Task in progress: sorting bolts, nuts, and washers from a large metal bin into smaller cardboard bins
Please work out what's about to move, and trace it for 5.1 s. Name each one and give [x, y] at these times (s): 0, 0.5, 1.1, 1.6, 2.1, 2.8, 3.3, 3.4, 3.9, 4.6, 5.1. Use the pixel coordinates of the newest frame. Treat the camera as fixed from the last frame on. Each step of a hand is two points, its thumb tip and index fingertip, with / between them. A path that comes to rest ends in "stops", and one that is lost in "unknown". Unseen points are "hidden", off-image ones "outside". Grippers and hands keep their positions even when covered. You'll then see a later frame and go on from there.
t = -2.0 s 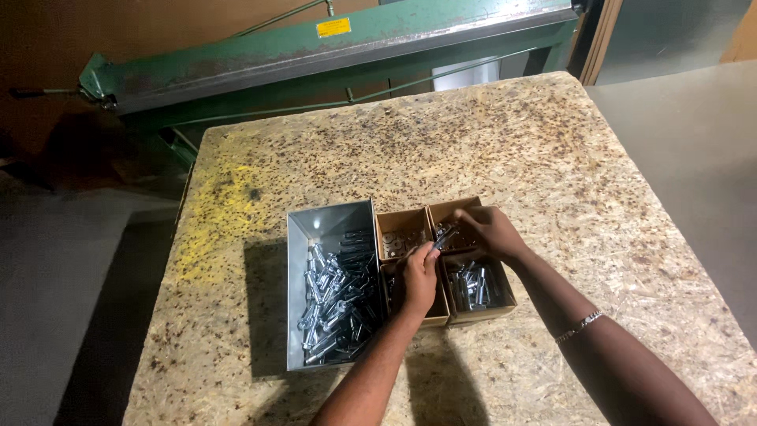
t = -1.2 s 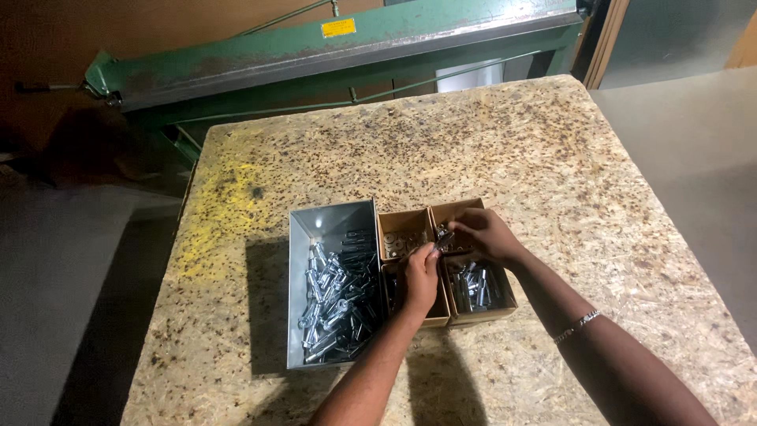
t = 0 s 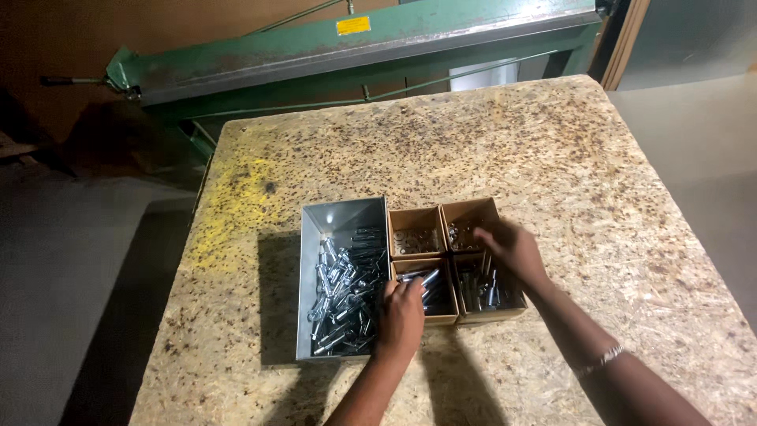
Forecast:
steel anchor bolt: hidden hidden [337, 259] [376, 233] [450, 242] [458, 234] [458, 229] stops
left hand: [421, 291]/[423, 280] [333, 266]/[337, 263] [337, 264]/[339, 257] [375, 239]/[374, 224] [451, 247]/[449, 233] [454, 240]/[455, 239] [452, 237]/[454, 236] stops
right hand: [477, 230]/[479, 237] [485, 276]/[479, 253] [484, 279]/[479, 258] [459, 260]/[462, 250] [456, 230]/[460, 243] [462, 222]/[461, 227] [464, 220]/[463, 217] [465, 222]/[462, 214] [466, 229]/[460, 207] [464, 219]/[460, 207] [464, 218]/[460, 212]

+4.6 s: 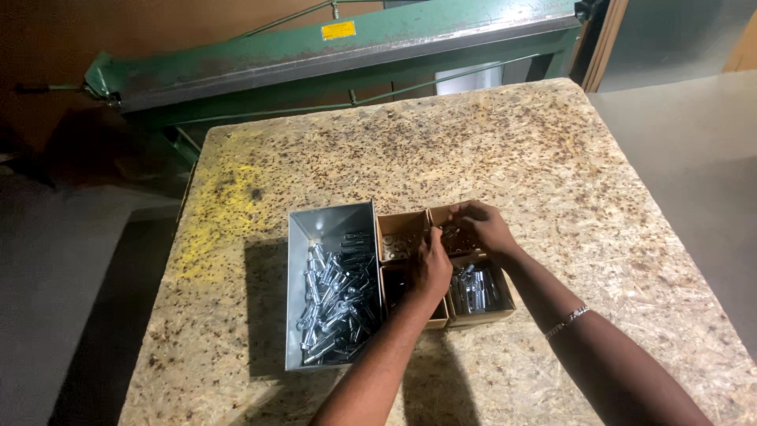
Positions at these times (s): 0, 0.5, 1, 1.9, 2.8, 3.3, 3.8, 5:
steel anchor bolt: [445, 232] [444, 230] [431, 235] [422, 274] hidden hidden hidden hidden
steel anchor bolt: hidden hidden hidden hidden [317, 253] [355, 237] [436, 248] [438, 238]
left hand: [439, 243]/[442, 238] [438, 241]/[441, 238] [426, 242]/[431, 242] [416, 274]/[417, 274] [338, 262]/[335, 259] [355, 244]/[348, 232] [433, 255]/[435, 237] [436, 238]/[434, 246]
right hand: [452, 224]/[447, 212] [452, 223]/[448, 217] [434, 224]/[432, 221] [463, 231]/[461, 227] [467, 284]/[460, 270] [452, 265]/[461, 250] [440, 236]/[445, 247] [446, 217]/[449, 220]

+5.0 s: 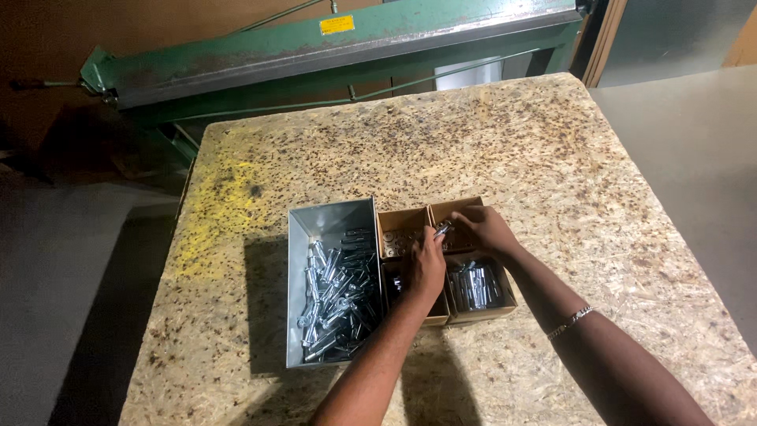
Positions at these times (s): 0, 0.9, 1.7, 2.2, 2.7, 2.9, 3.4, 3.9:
steel anchor bolt: [440, 235] [423, 241] [425, 252] [417, 287] hidden hidden hidden hidden
steel anchor bolt: hidden hidden hidden hidden hidden [318, 252] [390, 232] [446, 232]
left hand: [439, 235]/[437, 243] [421, 245]/[422, 251] [423, 260]/[424, 261] [408, 274]/[406, 273] [335, 266]/[329, 261] [331, 263]/[329, 264] [381, 248]/[383, 237] [438, 239]/[440, 233]
right hand: [448, 214]/[451, 217] [426, 225]/[429, 226] [433, 247]/[430, 256] [460, 264]/[464, 256] [470, 283]/[464, 255] [470, 283]/[464, 254] [446, 250]/[454, 245] [455, 223]/[451, 222]

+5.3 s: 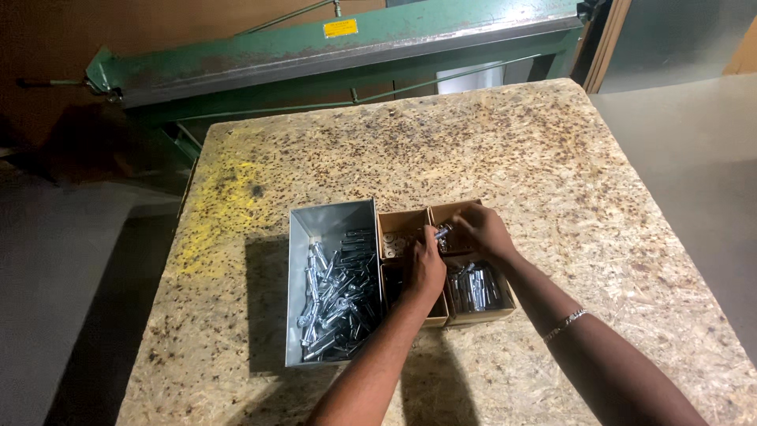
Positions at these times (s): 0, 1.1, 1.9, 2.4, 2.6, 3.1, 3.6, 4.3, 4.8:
steel anchor bolt: [441, 233] [396, 240] [418, 273] hidden hidden hidden hidden hidden hidden
steel anchor bolt: hidden hidden hidden hidden hidden [318, 263] [350, 238] [440, 242] [440, 238]
left hand: [434, 246]/[436, 239] [397, 252]/[395, 240] [411, 284]/[410, 269] [337, 271]/[340, 260] [339, 278]/[334, 275] [332, 277]/[328, 275] [344, 257]/[341, 249] [431, 252]/[438, 240] [430, 253]/[436, 242]
right hand: [448, 218]/[451, 218] [416, 225]/[412, 222] [458, 256]/[461, 251] [471, 269]/[468, 261] [470, 276]/[468, 267] [473, 284]/[467, 267] [459, 271]/[456, 264] [450, 230]/[447, 225] [446, 220]/[447, 223]

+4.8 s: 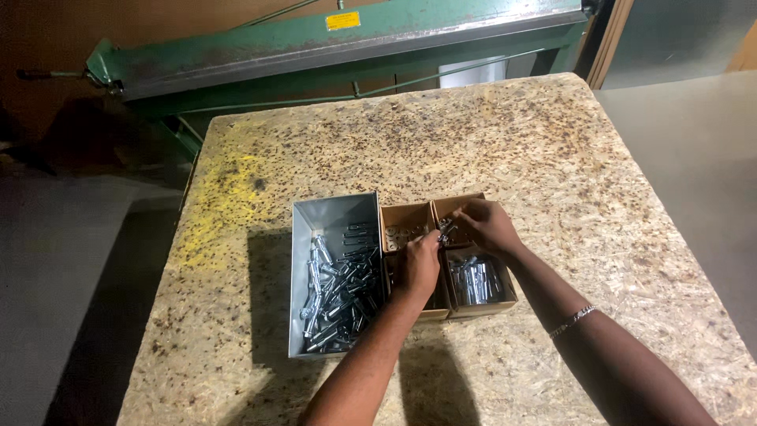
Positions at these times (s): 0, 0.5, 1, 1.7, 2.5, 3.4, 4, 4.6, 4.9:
steel anchor bolt: [445, 231] [445, 229] [444, 227] [447, 225] [418, 269] hidden hidden hidden hidden
steel anchor bolt: hidden hidden hidden hidden hidden [358, 253] [434, 246] [443, 239] [440, 238]
left hand: [434, 247]/[440, 235] [431, 243]/[437, 229] [432, 239]/[438, 228] [435, 241]/[442, 230] [422, 282]/[417, 259] [363, 259]/[360, 248] [424, 250]/[430, 228] [438, 245]/[443, 235] [436, 246]/[440, 233]
right hand: [451, 213]/[452, 216] [449, 212]/[447, 208] [458, 208]/[450, 200] [447, 214]/[448, 213] [458, 214]/[460, 214] [472, 284]/[467, 264] [441, 233]/[441, 240] [449, 226]/[452, 230] [446, 229]/[446, 231]

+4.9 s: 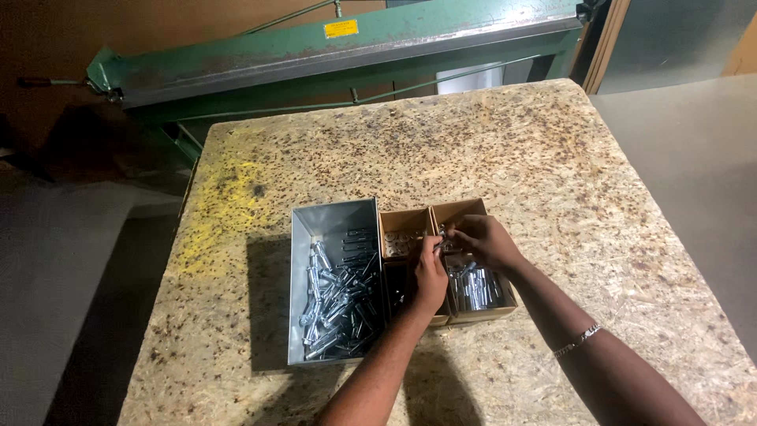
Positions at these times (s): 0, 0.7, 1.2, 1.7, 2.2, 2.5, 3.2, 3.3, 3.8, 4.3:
steel anchor bolt: [440, 244] [443, 227] [443, 228] [442, 227] [429, 234] [404, 241] [425, 251] [429, 259] [414, 285] hidden
left hand: [435, 251]/[439, 238] [435, 233]/[441, 223] [436, 234]/[442, 223] [434, 233]/[439, 223] [422, 242]/[429, 232] [400, 248]/[403, 235] [422, 246]/[427, 249] [425, 253]/[429, 264] [397, 281]/[391, 265] [344, 278]/[347, 262]
right hand: [446, 235]/[445, 236] [452, 221]/[449, 202] [455, 210]/[451, 209] [457, 216]/[451, 207] [432, 223]/[434, 220] [414, 227]/[410, 222] [428, 242]/[430, 237] [443, 237]/[444, 229] [469, 278]/[463, 263] [465, 278]/[466, 270]

